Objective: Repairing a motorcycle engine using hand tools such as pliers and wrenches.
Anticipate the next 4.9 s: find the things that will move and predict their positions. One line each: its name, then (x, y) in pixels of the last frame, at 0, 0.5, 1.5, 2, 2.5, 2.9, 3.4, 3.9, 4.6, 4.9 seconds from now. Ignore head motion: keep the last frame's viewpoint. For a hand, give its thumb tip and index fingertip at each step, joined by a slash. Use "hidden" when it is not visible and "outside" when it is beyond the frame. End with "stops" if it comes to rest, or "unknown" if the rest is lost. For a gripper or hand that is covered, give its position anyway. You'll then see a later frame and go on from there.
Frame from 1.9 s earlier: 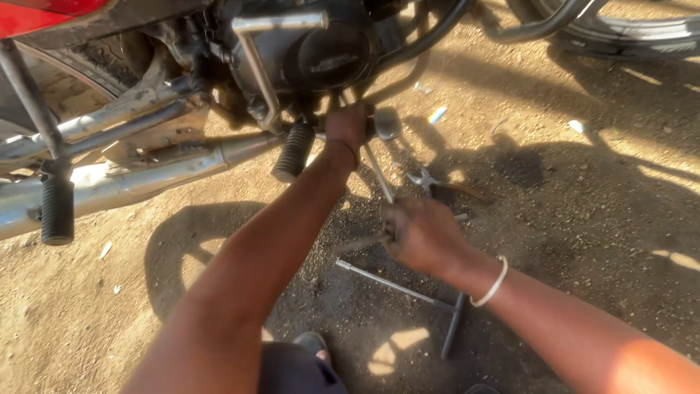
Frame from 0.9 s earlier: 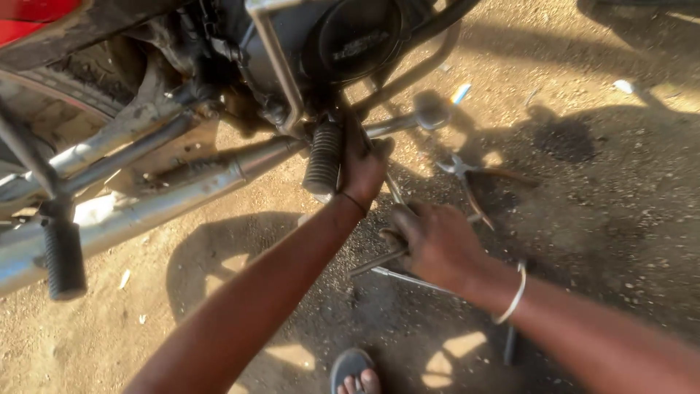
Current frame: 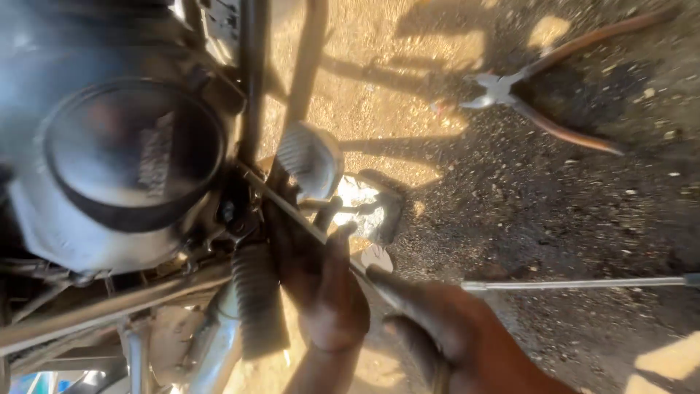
silver T-handle socket wrench: (350, 260) (334, 299) (325, 245) (283, 241) (327, 264) (322, 265) (309, 291) (321, 274) (337, 279) (489, 239)
left hand: (342, 234)/(277, 183) (365, 353)/(356, 326) (393, 303)/(394, 304) (418, 292)/(394, 324) (253, 260)/(264, 217) (264, 251)/(291, 225) (253, 248)/(285, 225) (278, 244)/(281, 249) (295, 256)/(297, 247) outside/(143, 360)

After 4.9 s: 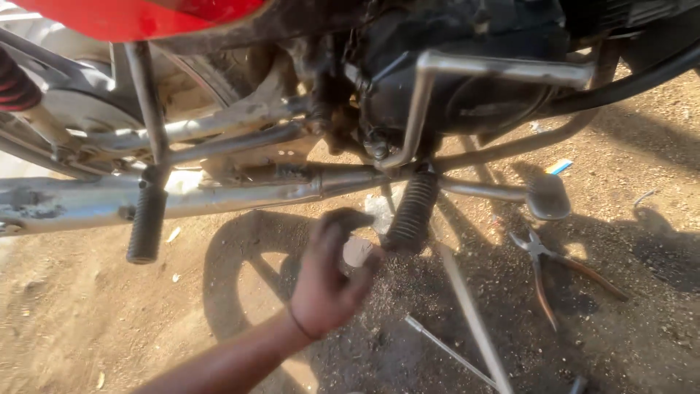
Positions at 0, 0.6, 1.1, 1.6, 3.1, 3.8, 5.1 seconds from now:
silver T-handle socket wrench: (468, 306) (401, 284) (377, 274) (375, 274) (374, 299) (614, 372) (691, 273)
left hand: (378, 252)/(369, 223) (368, 163)/(376, 153) (358, 167)/(370, 142) (352, 179)/(356, 123) (348, 184)/(354, 115) (435, 309)/(465, 280) (604, 159)/(605, 142)
right hand: (533, 379)/(533, 361) (414, 339)/(419, 310) (386, 331)/(396, 303) (386, 320)/(394, 295) (347, 337)/(382, 362) outside (628, 366)/(655, 359)

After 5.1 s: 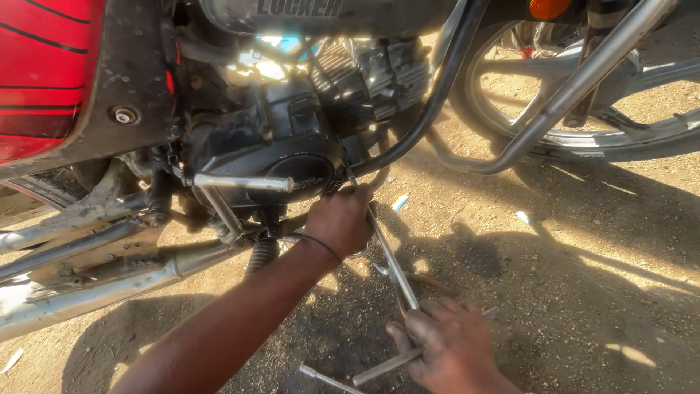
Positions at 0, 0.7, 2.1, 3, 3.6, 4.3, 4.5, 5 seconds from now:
silver T-handle socket wrench: (396, 268) (392, 264) (481, 286) stops
T-handle socket wrench with dark handle: (339, 384) (339, 384) (455, 308) (403, 197) (399, 196) (415, 187) (409, 190) (401, 202)
left hand: (362, 209)/(362, 199) (369, 202)/(361, 192) (396, 235)/(396, 228) (389, 254)/(383, 244) (407, 278)/(397, 267) (410, 267)/(409, 258) (425, 269)/(416, 265) (399, 264)/(396, 264)
right hand: (399, 338)/(411, 328) (385, 325)/(413, 341) (544, 359)/(535, 339) (399, 232)/(404, 235) (393, 230)/(397, 230) (411, 199)/(406, 201) (400, 202)/(391, 204) (400, 250)/(406, 250)

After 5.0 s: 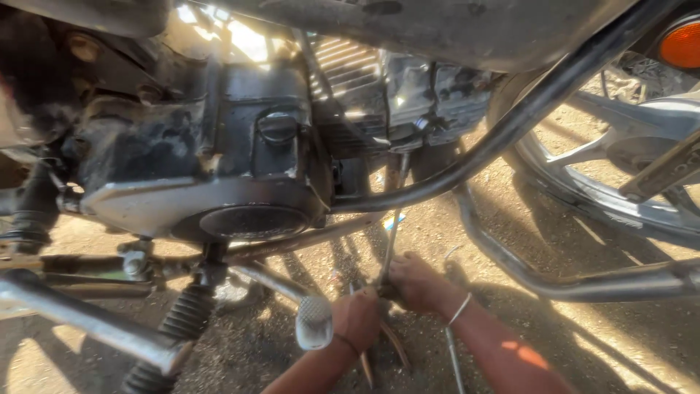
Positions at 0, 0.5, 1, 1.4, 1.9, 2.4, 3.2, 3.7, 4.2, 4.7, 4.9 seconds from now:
T-handle socket wrench with dark handle: (393, 230) (407, 227) (405, 233) (406, 237) (415, 231) (419, 226) (422, 222) (424, 224) (421, 217) stops
left hand: (373, 301)/(370, 298) (390, 278)/(381, 267) (393, 311)/(384, 315) (390, 294)/(384, 284) (431, 298)/(414, 287) (425, 231)/(430, 238) (427, 221)/(420, 219) (426, 226)/(426, 231) (427, 219)/(425, 230) (420, 216)/(414, 219) (420, 217)/(412, 218)
right hand: (377, 293)/(384, 292) (397, 290)/(416, 296) (383, 286)/(408, 288) (444, 269)/(395, 274) (396, 265)/(398, 279) (408, 286)/(393, 289) (393, 282)/(398, 294) (414, 272)/(394, 275) (387, 273)/(382, 287) (400, 254)/(392, 263) (422, 275)/(414, 282)

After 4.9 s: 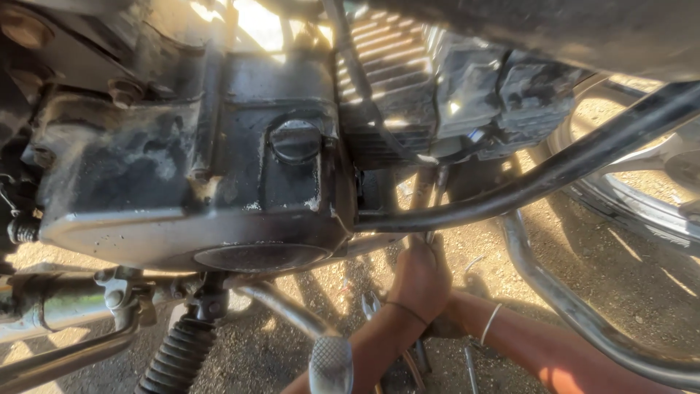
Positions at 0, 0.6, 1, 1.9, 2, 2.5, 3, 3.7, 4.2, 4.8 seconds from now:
T-handle socket wrench with dark handle: (431, 235) (431, 230) (425, 217) (422, 280) (415, 278) (409, 284) (395, 318) (422, 289) (425, 273) (430, 253)
left hand: (438, 240)/(429, 239) (431, 238)/(422, 231) (426, 210)/(424, 207) (446, 216)/(450, 211) (442, 216)/(444, 217) (430, 205)/(436, 186) (433, 206)/(430, 176) (441, 209)/(445, 192) (447, 215)/(448, 211) (448, 314)/(430, 278)
right hand: (432, 292)/(423, 300) (424, 270)/(414, 274) (433, 285)/(422, 286) (421, 285)/(414, 287) (413, 285)/(408, 286) (372, 314)/(380, 296) (389, 288)/(390, 279) (415, 291)/(412, 284) (414, 275)/(400, 276) (413, 252)/(411, 261)

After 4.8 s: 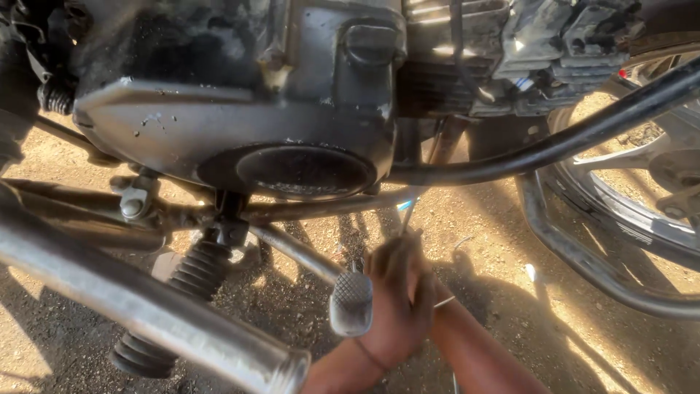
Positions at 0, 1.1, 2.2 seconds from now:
T-handle socket wrench with dark handle: (408, 222) (380, 235) (382, 235)
left hand: (421, 274)/(409, 237) (234, 369)/(242, 329) (200, 331)/(207, 301)
right hand: (389, 225)/(385, 234) (349, 255)/(372, 248) (369, 253)/(354, 259)

